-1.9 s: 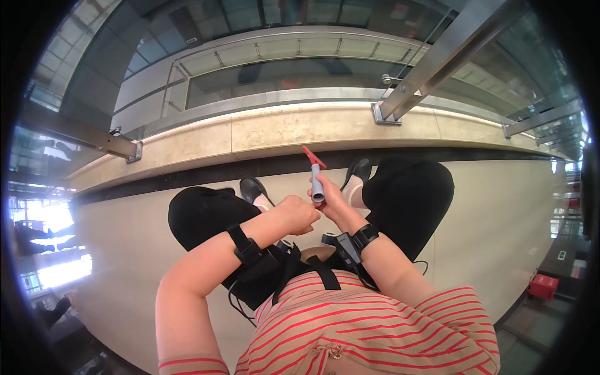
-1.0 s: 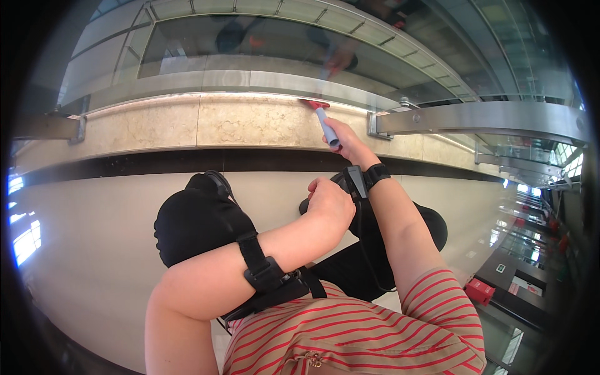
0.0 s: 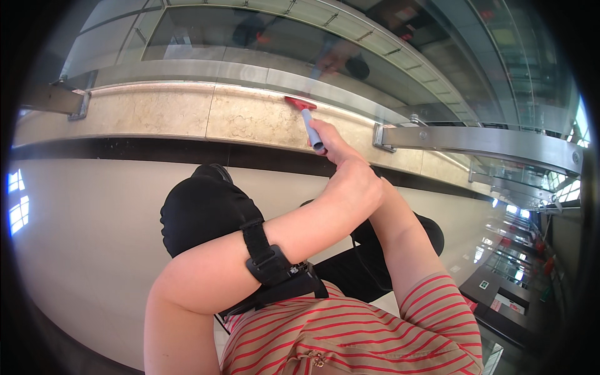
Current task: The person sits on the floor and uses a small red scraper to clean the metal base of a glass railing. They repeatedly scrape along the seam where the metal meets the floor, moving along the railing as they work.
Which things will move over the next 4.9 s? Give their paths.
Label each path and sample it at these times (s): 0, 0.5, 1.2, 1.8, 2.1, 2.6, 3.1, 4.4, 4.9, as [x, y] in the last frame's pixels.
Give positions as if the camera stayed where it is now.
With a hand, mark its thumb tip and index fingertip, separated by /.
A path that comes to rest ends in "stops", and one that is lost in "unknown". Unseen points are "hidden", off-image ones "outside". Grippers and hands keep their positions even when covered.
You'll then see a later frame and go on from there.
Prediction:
red scraper with gray handle: [308, 120] [303, 148] [280, 185] [267, 123] [259, 187] [277, 126] [278, 127] [290, 146] [291, 150]
left hand: [347, 194]/[346, 196] [373, 208]/[370, 207] [391, 191]/[389, 188] [396, 185]/[391, 183] [388, 177]/[387, 178] [386, 184]/[382, 181] [391, 189]/[389, 186] [367, 166]/[362, 164] [366, 169]/[361, 168]
right hand: [311, 120]/[308, 130] [309, 151]/[308, 160] [288, 185]/[285, 179] [267, 127]/[264, 132] [262, 190]/[262, 182] [279, 131]/[273, 134] [280, 134]/[279, 138] [301, 160]/[300, 171] [300, 164]/[298, 174]

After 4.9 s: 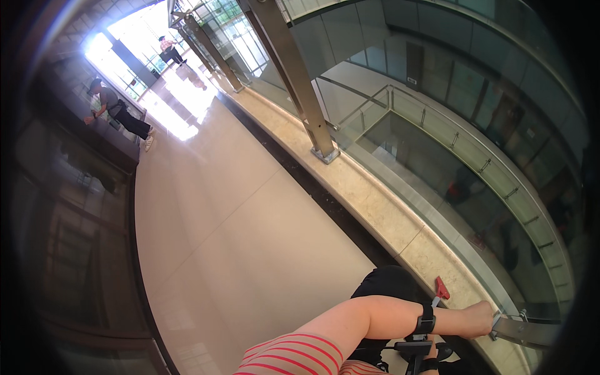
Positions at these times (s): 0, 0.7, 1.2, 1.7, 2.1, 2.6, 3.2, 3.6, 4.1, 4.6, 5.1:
red scraper with gray handle: [437, 299] [437, 293] [437, 302] [442, 302] [453, 296] [457, 298] [457, 304] [481, 319] [442, 315] [466, 331] [442, 323]
left hand: [475, 332]/[472, 330] [473, 332]/[472, 331] [475, 331]/[473, 329] [473, 329]/[472, 329] [470, 329]/[469, 328] [470, 328]/[469, 327] [455, 341]/[453, 339] [457, 349]/[457, 349] [452, 352]/[455, 352] [452, 346]/[452, 344] [479, 311]/[477, 306]
right hand: [435, 312]/[428, 318] [439, 300]/[431, 305] [436, 313]/[429, 315] [440, 305]/[435, 305] [447, 294]/[441, 294] [440, 296]/[436, 294] [456, 308]/[448, 305] [484, 317]/[479, 317] [439, 320]/[430, 321] [468, 330]/[461, 329] [445, 323]/[435, 323]

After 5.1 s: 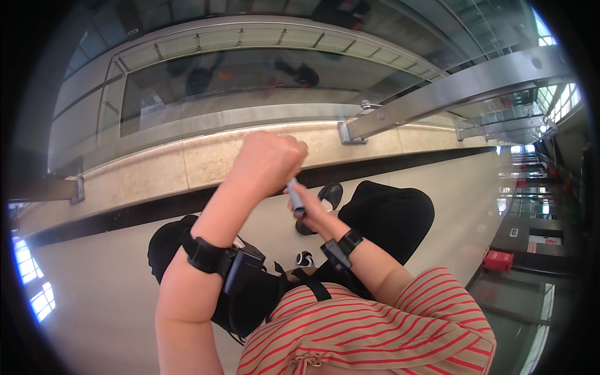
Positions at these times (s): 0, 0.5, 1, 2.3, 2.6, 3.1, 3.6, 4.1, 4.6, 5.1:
red scraper with gray handle: [292, 187] [279, 181] [281, 179] [255, 163] [257, 170] [243, 159] [237, 153] [243, 213] [237, 189] [234, 194]
left hand: [299, 157]/[290, 157] [318, 209]/[318, 208] [326, 216]/[325, 212] [324, 205]/[323, 204] [320, 202]/[320, 203] [322, 199]/[319, 201] [320, 198]/[318, 199] [321, 191]/[317, 194] stops
right hand: [295, 184]/[288, 193] [284, 187]/[282, 195] [281, 179]/[277, 185] [258, 169]/[255, 177] [259, 175]/[258, 183] [246, 167]/[245, 175] [238, 156]/[237, 164] [249, 218]/[248, 226] [236, 196]/[239, 202] [237, 200]/[236, 214]

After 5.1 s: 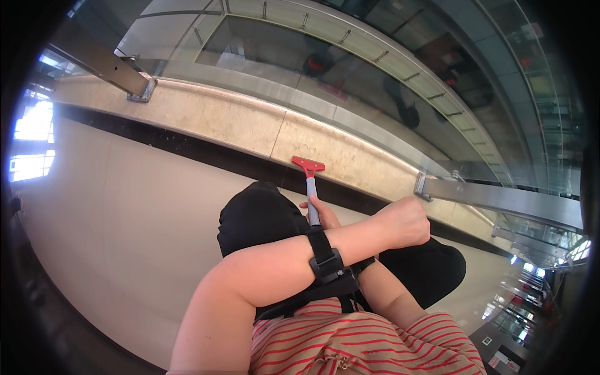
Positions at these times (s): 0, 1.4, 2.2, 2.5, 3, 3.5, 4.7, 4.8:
red scraper with gray handle: [311, 187] [296, 156] [296, 162] [290, 167] [307, 170] [314, 146] [317, 220] [320, 210]
left hand: [407, 229]/[403, 232] [408, 220]/[406, 224] [409, 223]/[406, 224] [411, 223]/[407, 226] [409, 224]/[406, 227] [409, 224]/[405, 226] [401, 229]/[398, 231] [394, 227]/[393, 228]
right hand: [313, 194]/[302, 205] [295, 162]/[291, 171] [295, 172]/[291, 177] [289, 176]/[288, 186] [308, 176]/[300, 182] [316, 150]/[307, 156] [334, 227]/[325, 232] [334, 227]/[325, 231]

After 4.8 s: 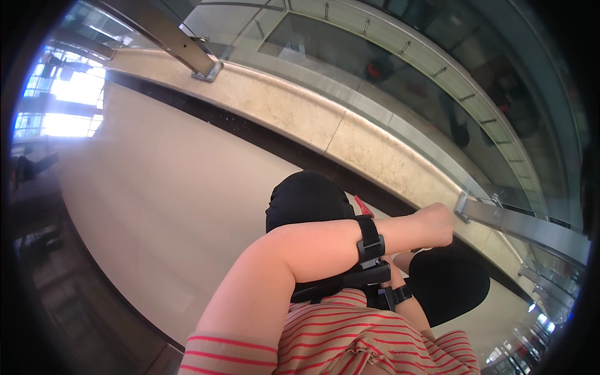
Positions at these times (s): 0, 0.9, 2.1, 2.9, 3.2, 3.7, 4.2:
red scraper with gray handle: [364, 209] [376, 244] [380, 231] [375, 234] [374, 236] [382, 234] [386, 203]
left hand: [429, 236]/[428, 237] [429, 228]/[427, 226] [408, 198]/[399, 194] [406, 192]/[403, 183] [403, 196]/[398, 190] [410, 241]/[409, 234] [455, 232]/[451, 239]
right hand: [373, 228]/[364, 231] [376, 235]/[371, 239] [374, 229]/[370, 229] [370, 228]/[368, 230] [367, 233]/[364, 237] [373, 231]/[370, 234] [376, 219]/[371, 212]

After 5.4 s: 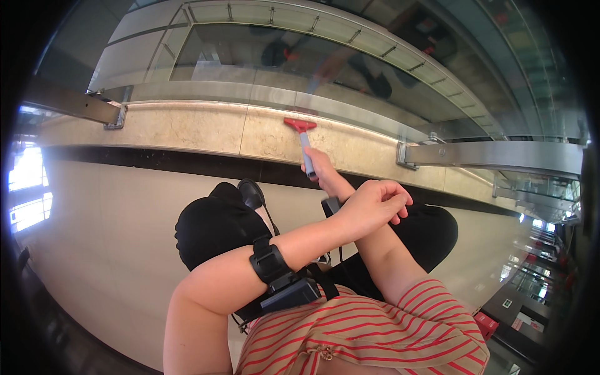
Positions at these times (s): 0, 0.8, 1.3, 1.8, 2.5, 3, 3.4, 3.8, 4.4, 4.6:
red scraper with gray handle: [304, 142] [327, 147] [331, 153] stops
left hand: [407, 198]/[409, 206] [399, 188]/[401, 195] [329, 96]/[337, 97] [312, 105]/[318, 103] [352, 133]/[359, 132] [378, 285]/[397, 237] [323, 198]/[326, 193] [324, 199]/[325, 194] [327, 204]/[327, 198] [328, 204]/[327, 199]
right hand: [306, 147]/[305, 157] [332, 163]/[330, 160] [299, 201]/[296, 185] [286, 254]/[289, 243] [306, 251]/[294, 235] [324, 242]/[318, 237] [322, 230]/[314, 222] [320, 236]/[314, 226] [317, 243]/[311, 233] [317, 244]/[310, 234]

